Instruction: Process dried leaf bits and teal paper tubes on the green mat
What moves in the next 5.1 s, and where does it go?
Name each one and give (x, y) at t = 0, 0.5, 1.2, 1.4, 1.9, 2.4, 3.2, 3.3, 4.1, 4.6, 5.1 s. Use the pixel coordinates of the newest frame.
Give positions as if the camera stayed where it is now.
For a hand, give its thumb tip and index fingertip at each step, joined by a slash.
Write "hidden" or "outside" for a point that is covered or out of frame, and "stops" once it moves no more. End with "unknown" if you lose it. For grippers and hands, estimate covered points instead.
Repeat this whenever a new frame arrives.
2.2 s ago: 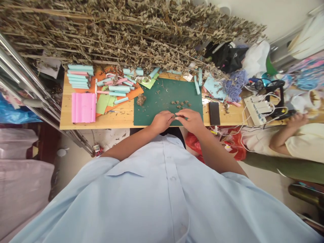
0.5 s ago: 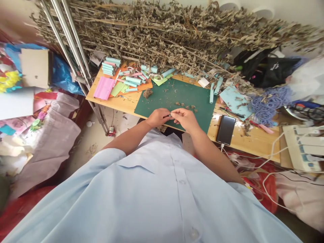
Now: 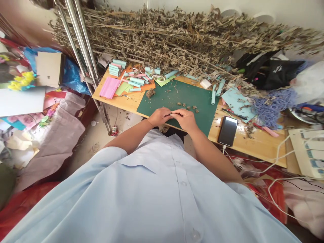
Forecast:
small dark teal paper tube: (169, 115) (169, 116) (169, 116) (169, 114) (174, 114) (174, 114) (174, 115) stops
small dried leaf clump: hidden hidden hidden hidden (190, 112) (188, 114) (177, 114) (177, 114) hidden hidden hidden
left hand: (174, 116)/(170, 119) (175, 118)/(173, 118) (173, 116)/(172, 117) (174, 116)/(174, 115) (178, 116)/(178, 115) (178, 116)/(179, 115) (177, 116)/(177, 118) stops
right hand: (172, 114)/(171, 114) (175, 111)/(175, 112) (172, 116)/(171, 115) (185, 112)/(184, 111) (188, 113)/(188, 111) (187, 113)/(188, 111) (176, 115)/(175, 113) (176, 115)/(175, 113) (178, 115)/(176, 117) stops

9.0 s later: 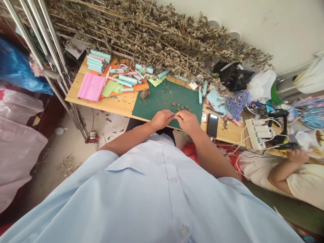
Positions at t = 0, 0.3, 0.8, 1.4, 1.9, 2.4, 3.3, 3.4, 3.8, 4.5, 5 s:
right hand: (176, 117)/(175, 118) (176, 116)/(175, 117) (177, 117)/(174, 118) (177, 117)/(174, 117) (175, 116)/(173, 118) (177, 116)/(175, 118) (177, 116)/(175, 111) (177, 115)/(175, 110) (176, 116)/(172, 110) (176, 118)/(173, 110) (175, 118)/(174, 111)

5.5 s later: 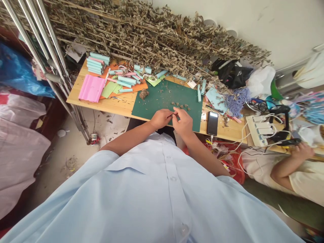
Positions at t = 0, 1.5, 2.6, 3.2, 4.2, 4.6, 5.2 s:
right hand: (175, 115)/(172, 108) (180, 117)/(173, 116) (179, 117)/(174, 115) (177, 121)/(171, 116) stops

